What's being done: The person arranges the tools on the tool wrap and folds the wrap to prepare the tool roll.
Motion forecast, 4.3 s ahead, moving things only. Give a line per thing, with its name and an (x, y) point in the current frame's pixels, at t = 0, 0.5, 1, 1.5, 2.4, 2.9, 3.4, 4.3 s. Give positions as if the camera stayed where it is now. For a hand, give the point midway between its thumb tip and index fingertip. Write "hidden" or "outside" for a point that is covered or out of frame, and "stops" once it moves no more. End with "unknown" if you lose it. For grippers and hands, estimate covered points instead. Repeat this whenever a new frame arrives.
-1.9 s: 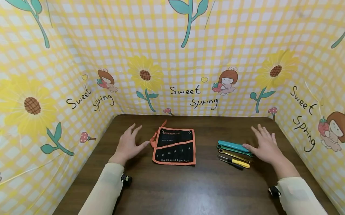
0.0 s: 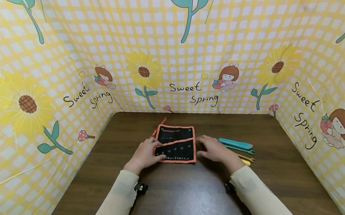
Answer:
black tool wrap with orange trim: (175, 145) (175, 144) (176, 145) (178, 146) (178, 146) (178, 147) (179, 148) (181, 151)
right hand: (190, 146) (187, 151) (188, 156) (187, 162) (189, 144) (191, 148) (192, 153) (195, 164)

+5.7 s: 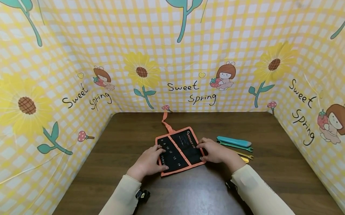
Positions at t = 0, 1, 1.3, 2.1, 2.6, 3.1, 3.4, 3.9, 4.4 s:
right hand: (192, 153) (195, 163) (195, 165) (198, 161) (206, 151) (219, 143) (224, 141) (231, 141) (234, 141)

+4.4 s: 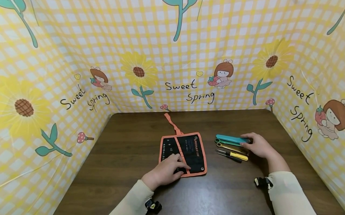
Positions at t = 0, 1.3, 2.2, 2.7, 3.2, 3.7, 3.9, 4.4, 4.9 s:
teal utility knife: (233, 140) (234, 139) (230, 139) (225, 140) (217, 145) (210, 154) (208, 156) (207, 163) (204, 166)
right hand: (233, 139) (233, 143) (231, 141) (225, 142) (219, 147) (212, 154) (210, 157) (208, 160) (204, 163)

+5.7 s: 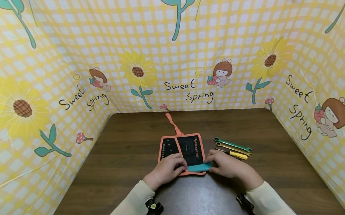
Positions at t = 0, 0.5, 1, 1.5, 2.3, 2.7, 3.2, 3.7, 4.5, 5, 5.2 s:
teal utility knife: (201, 167) (199, 169) (198, 169) (198, 170) (196, 171) stops
right hand: (199, 166) (197, 168) (195, 168) (199, 169) (195, 170) (192, 171) (190, 172) (189, 172) (189, 172) (190, 170) (192, 169)

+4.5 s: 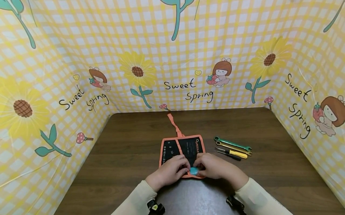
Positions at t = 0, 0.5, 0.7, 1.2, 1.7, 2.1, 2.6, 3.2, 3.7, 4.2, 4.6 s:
left hand: (184, 169) (184, 169) (183, 167) (179, 163) stops
right hand: (189, 171) (191, 169) (192, 168) (196, 162) (208, 152) (218, 148) (231, 142) (236, 145) (238, 147) (238, 148) (236, 146)

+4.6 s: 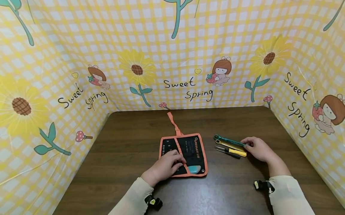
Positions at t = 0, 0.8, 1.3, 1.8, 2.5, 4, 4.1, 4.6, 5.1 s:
green combination wrench: (232, 142) (234, 140) (235, 139) (229, 138) (218, 141) (203, 156) (203, 157) (201, 159) (197, 161)
right hand: (235, 144) (234, 142) (234, 140) (229, 139) (220, 142) (205, 156) (204, 157) (201, 159) (198, 162)

